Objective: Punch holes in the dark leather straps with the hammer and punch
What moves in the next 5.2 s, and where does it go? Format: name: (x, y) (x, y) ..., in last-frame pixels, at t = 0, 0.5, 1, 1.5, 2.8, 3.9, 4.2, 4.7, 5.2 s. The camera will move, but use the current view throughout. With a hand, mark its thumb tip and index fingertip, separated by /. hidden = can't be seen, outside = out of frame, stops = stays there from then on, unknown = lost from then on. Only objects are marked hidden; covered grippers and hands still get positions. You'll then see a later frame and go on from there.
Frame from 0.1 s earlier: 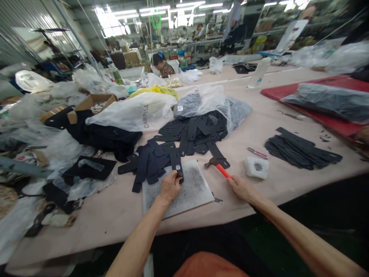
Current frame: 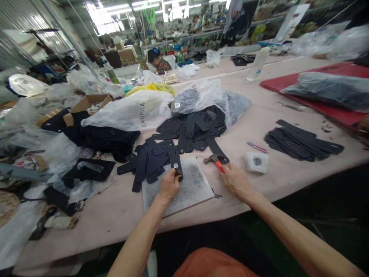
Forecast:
metal hole punch: (178, 171) (158, 164) (163, 171) (164, 171) (164, 171) (163, 171) (165, 170) (163, 170) (161, 170)
dark leather strap: (175, 160) (176, 164) (174, 156) (174, 145) (159, 141) (172, 140) (179, 118) stops
left hand: (177, 176)/(179, 173) (167, 167)/(168, 166) (168, 175)/(171, 173) stops
right hand: (220, 173)/(220, 170) (182, 179)/(178, 171) (184, 163)/(182, 159) (187, 150)/(183, 147) (159, 153)/(162, 152) (176, 137)/(170, 130) (173, 128)/(173, 121) unknown

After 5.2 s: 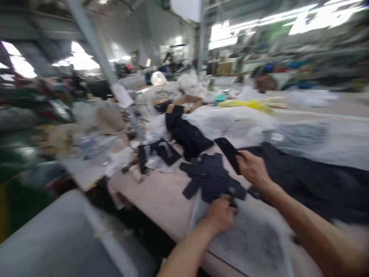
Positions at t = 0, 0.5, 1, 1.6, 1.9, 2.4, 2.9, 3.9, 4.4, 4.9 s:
metal hole punch: (232, 198) (232, 197) (233, 198) (245, 202) (247, 203) (250, 205) (253, 208) (257, 210) stops
dark leather strap: (231, 155) (249, 241) (248, 240) (247, 239) (248, 238) (248, 239) (251, 247) stops
left hand: (238, 209)/(240, 210) (237, 207)/(240, 206) (240, 208)/(242, 208) (254, 212)/(255, 211) (256, 213)/(257, 212) (256, 214)/(258, 213) (253, 214)/(255, 213) stops
right hand: (243, 159)/(241, 158) (271, 252)/(265, 233) (250, 251)/(259, 226) (251, 249)/(262, 227) (253, 250)/(263, 227) (253, 250)/(263, 227) outside outside unknown

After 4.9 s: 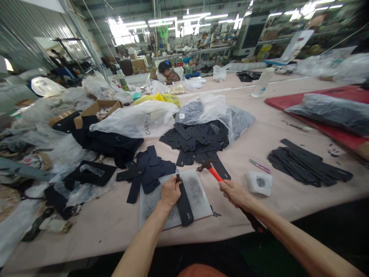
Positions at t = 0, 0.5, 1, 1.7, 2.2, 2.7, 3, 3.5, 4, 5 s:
red and black claw hammer: (228, 189) (225, 195) (225, 195) (225, 195) (225, 195) (225, 195) (225, 195) (227, 197) (227, 196) (232, 196)
metal hole punch: (178, 177) (178, 177) (164, 173) (167, 179) (170, 187) (169, 186) (173, 188) (180, 188) stops
dark leather strap: (184, 204) (183, 203) (182, 201) (178, 183) (177, 180) stops
left hand: (178, 182)/(180, 180) (180, 182)/(180, 182) (171, 178)/(172, 178) (174, 183)/(176, 181) (177, 191)/(179, 188) (177, 190)/(179, 188) (179, 191)/(181, 188) (180, 192)/(182, 188) (179, 193)/(182, 191) (179, 193)/(180, 192)
right hand: (221, 181)/(222, 190) (183, 207)/(181, 189) (183, 213)/(181, 191) (184, 199)/(180, 181) (186, 199)/(183, 184) (186, 197)/(184, 183) (187, 197)/(184, 183) (219, 193)/(220, 188) (222, 187)/(222, 193) unknown

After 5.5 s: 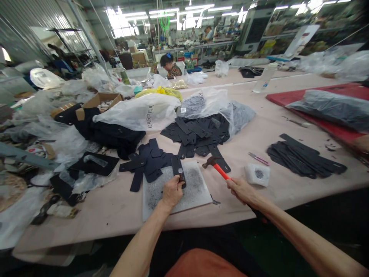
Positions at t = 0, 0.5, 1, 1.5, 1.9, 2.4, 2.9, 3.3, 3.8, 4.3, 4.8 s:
metal hole punch: (182, 176) (177, 174) (167, 174) (165, 175) (171, 178) (172, 177) (169, 176) (166, 175) (166, 175) (165, 167) (171, 163)
dark leather strap: (178, 169) (178, 167) (178, 171) (185, 146) (181, 137) stops
dark leather strap: (133, 165) (133, 165) (133, 165) (133, 165) (133, 165) (139, 161) (187, 177) (197, 184) (188, 188) (181, 185) (180, 185)
left hand: (180, 182)/(182, 181) (179, 180)/(181, 178) (172, 178)/(175, 176) (168, 179)/(172, 177) (171, 182)/(174, 180) (172, 183)/(174, 181) (170, 180)/(174, 177) (170, 179)/(173, 177) (170, 179)/(172, 176) (172, 171)/(174, 170) (176, 166)/(178, 165)
right hand: (228, 179)/(229, 187) (185, 184)/(180, 174) (188, 173)/(185, 165) (184, 144)/(184, 140) (148, 152)/(149, 147) (146, 156)/(143, 156) (198, 175)/(196, 172) (210, 177)/(205, 179) (182, 173)/(177, 170) (180, 190)/(181, 174) (179, 189)/(182, 174)

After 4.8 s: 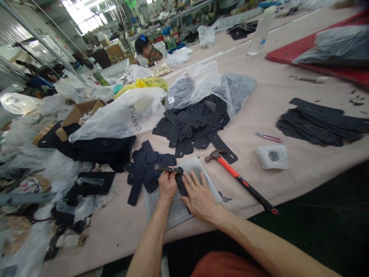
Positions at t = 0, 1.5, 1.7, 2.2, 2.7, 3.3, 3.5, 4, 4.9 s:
red and black claw hammer: (240, 179) (240, 179) (237, 178) (239, 179) (224, 148) (239, 171) (237, 173) (241, 176) (241, 176)
metal hole punch: (167, 168) (175, 167) (175, 166) (176, 166) (176, 165) (175, 166) (174, 165) (155, 164) (167, 179)
dark leather strap: (183, 189) (187, 193) (187, 193) (187, 193) (187, 193) (187, 193) (187, 193) (184, 191) (179, 171)
left hand: (174, 171)/(176, 168) (177, 171)/(178, 168) (177, 172)/(178, 169) (177, 172)/(178, 171) (176, 172)/(178, 171) (176, 172)/(177, 171) (176, 172)/(177, 170) (166, 167)/(168, 168) (176, 182)/(178, 178)
right hand: (182, 197)/(182, 178) (191, 195)/(188, 181) (227, 179)/(226, 171) (228, 173)/(231, 179) (210, 161)/(220, 165) (231, 168)/(234, 176) (216, 176)/(214, 169) (186, 201)/(182, 184) (189, 189)/(183, 171)

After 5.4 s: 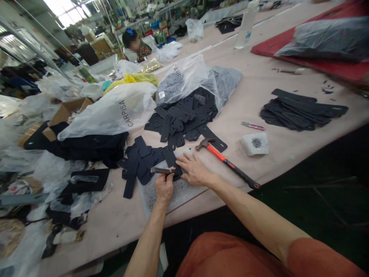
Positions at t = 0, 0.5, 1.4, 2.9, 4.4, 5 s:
metal hole punch: (163, 170) (168, 172) (172, 168) (173, 168) (160, 170) (158, 170)
right hand: (183, 176)/(176, 163) (183, 176)/(176, 162) (221, 163)/(222, 158) (220, 157)/(227, 164) (184, 176)/(177, 167) (179, 179)/(178, 171)

